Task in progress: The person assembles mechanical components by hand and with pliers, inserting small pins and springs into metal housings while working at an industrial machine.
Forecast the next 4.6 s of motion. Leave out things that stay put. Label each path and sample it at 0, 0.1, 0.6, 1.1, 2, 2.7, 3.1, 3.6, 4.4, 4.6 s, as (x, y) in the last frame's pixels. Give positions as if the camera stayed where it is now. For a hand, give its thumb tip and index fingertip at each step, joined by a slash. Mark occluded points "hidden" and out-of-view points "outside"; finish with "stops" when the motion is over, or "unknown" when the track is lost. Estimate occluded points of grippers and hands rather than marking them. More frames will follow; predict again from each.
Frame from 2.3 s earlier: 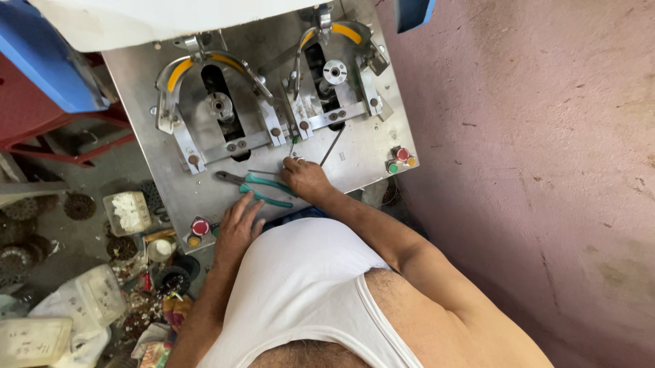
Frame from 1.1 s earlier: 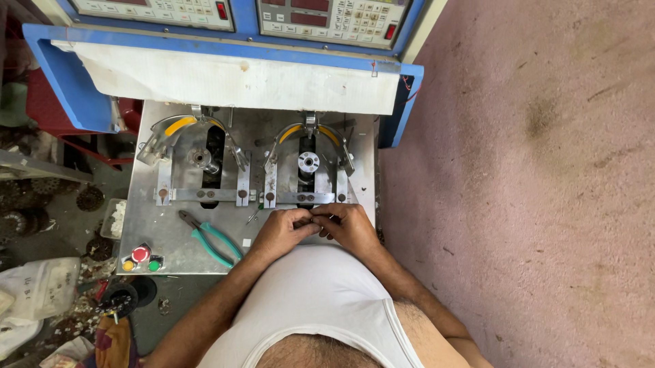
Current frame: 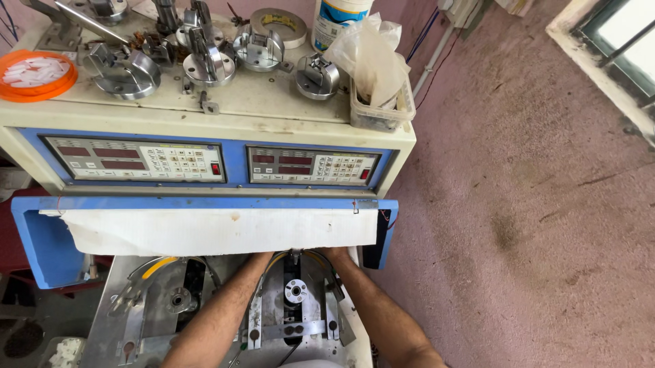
left hand: (292, 218)/(291, 207) (291, 218)/(290, 206) (287, 214)/(289, 202) (283, 211)/(286, 199) (269, 205)/(277, 192) unknown
right hand: (337, 215)/(317, 210) (328, 213)/(312, 207) (319, 211)/(306, 205) (306, 214)/(295, 208) (327, 213)/(318, 208) (310, 212)/(302, 207) (308, 213)/(301, 208) (307, 213)/(302, 209) (306, 219)/(303, 215) (307, 219)/(304, 215)

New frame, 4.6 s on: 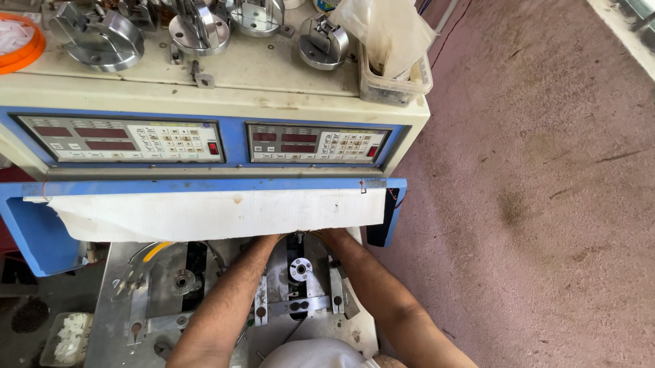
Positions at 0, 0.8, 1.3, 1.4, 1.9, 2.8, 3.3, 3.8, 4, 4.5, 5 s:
small hex key: hidden hidden hidden hidden hidden (358, 250) (353, 279) (348, 308) hidden hidden hidden
right hand: (307, 199)/(304, 195) (302, 201)/(300, 197) (301, 203)/(301, 200) (303, 208)/(303, 205) (300, 212)/(302, 209) (354, 251)/(363, 253) (333, 339)/(341, 333) (339, 307)/(344, 299) (326, 255)/(326, 249) (304, 235)/(308, 230) (302, 225)/(303, 227)

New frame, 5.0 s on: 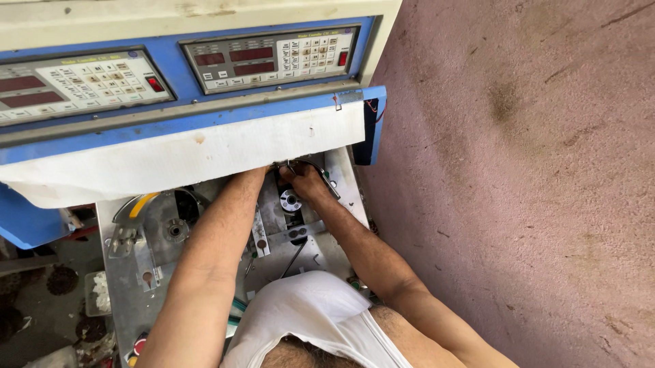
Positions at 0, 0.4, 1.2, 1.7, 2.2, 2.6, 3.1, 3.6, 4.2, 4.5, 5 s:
round steel die housing: (290, 167) (284, 165) (303, 242) (303, 314) (304, 340) (311, 339) (298, 320) (303, 328) (308, 333) (311, 333) (302, 334)
small hex key: hidden hidden hidden hidden hidden hidden hidden (319, 322) (326, 334) (326, 332) (319, 322)
left hand: (277, 131)/(265, 116) (283, 132)/(264, 115) (324, 269)/(295, 224) (315, 327)/(296, 284) (290, 313)/(302, 328) (292, 337)/(301, 333) (283, 337)/(282, 315) (300, 356)/(291, 308) (315, 353)/(307, 303) (315, 347)/(317, 312) (307, 346)/(299, 310)
right hand: (281, 170)/(284, 172) (281, 178)/(286, 175) (299, 263)/(315, 233) (311, 342)/(323, 317) (305, 360)/(318, 345) (310, 347)/(322, 345) (318, 320)/(325, 310) (324, 328)/(325, 319) (317, 335)/(320, 326) (325, 337)/(322, 332) (321, 327)/(322, 320)

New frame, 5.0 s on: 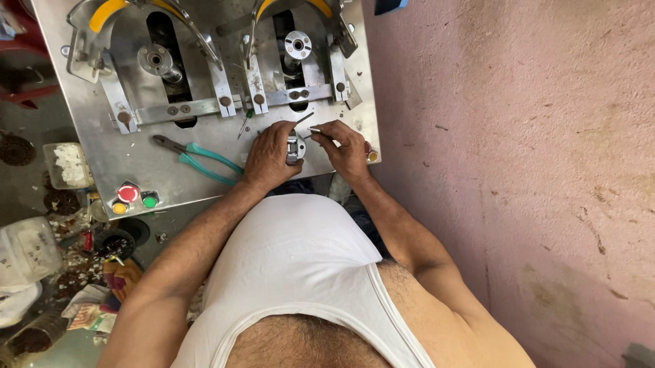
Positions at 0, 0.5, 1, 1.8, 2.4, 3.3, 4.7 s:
round steel die housing: (294, 148) (302, 143) (305, 150) (307, 149) (308, 148) hidden hidden
small hex key: (312, 133) (307, 143) (317, 149) (315, 145) (313, 147) (330, 156) (334, 146)
left hand: (298, 166)/(292, 124) (303, 156)/(300, 148) (302, 159)/(303, 150) stops
right hand: (314, 138)/(316, 131) (306, 149)/(312, 142) (308, 158)/(312, 155) (312, 159)/(310, 152) (314, 158)/(312, 151) (311, 162)/(311, 156) (329, 149)/(327, 140)

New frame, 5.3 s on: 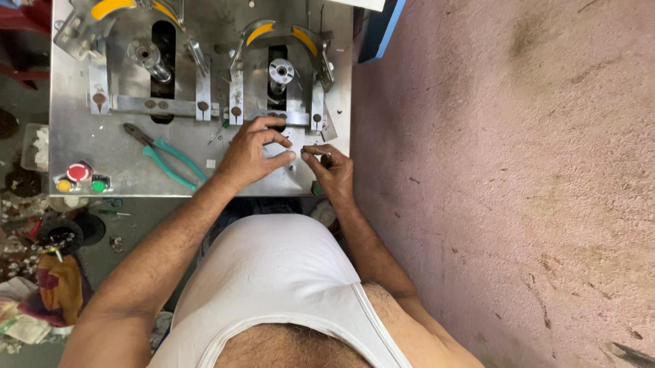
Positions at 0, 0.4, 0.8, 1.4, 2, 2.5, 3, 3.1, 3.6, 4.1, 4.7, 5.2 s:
round steel die housing: hidden (252, 152) (255, 144) (257, 139) (261, 135) (260, 142) stops
small hex key: (312, 154) (298, 155) (285, 155) (265, 156) (266, 158) (272, 146) (273, 154) (273, 153) (267, 150) (262, 145) (251, 153) (262, 146)
left hand: (292, 159)/(285, 151) (245, 169)/(261, 141) (257, 160)/(253, 134) (247, 160)/(260, 122) (250, 159)/(259, 123) (251, 164)/(268, 130) stops
right hand: (305, 157)/(306, 151) (312, 153)/(312, 149) (306, 145)/(311, 135) (263, 159)/(264, 152) (260, 156)/(263, 150) (274, 152)/(267, 146) (265, 150)/(267, 147) (263, 151)/(265, 146) (257, 152)/(262, 145) (258, 151)/(264, 143) (252, 151)/(258, 145) (255, 149)/(266, 144)

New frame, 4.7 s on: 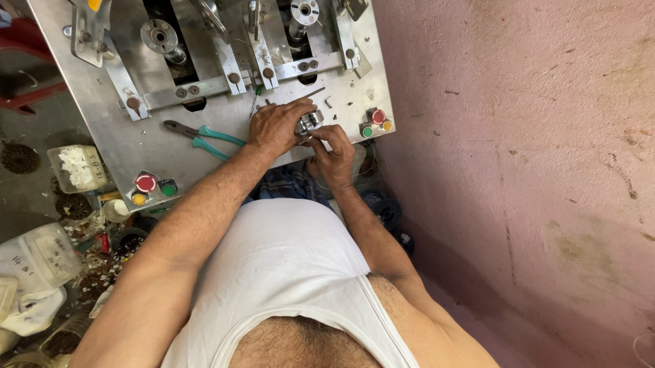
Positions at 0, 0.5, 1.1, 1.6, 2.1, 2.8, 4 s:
small hex key: (307, 140) (316, 130) (324, 130) (315, 128) (326, 131) (318, 131) (346, 98)
right hand: (306, 137)/(313, 130) (310, 134)/(321, 127) (309, 134)/(320, 128) (313, 136)/(318, 126) (311, 135)/(317, 129) (314, 136)/(317, 128) (360, 101)/(354, 94)

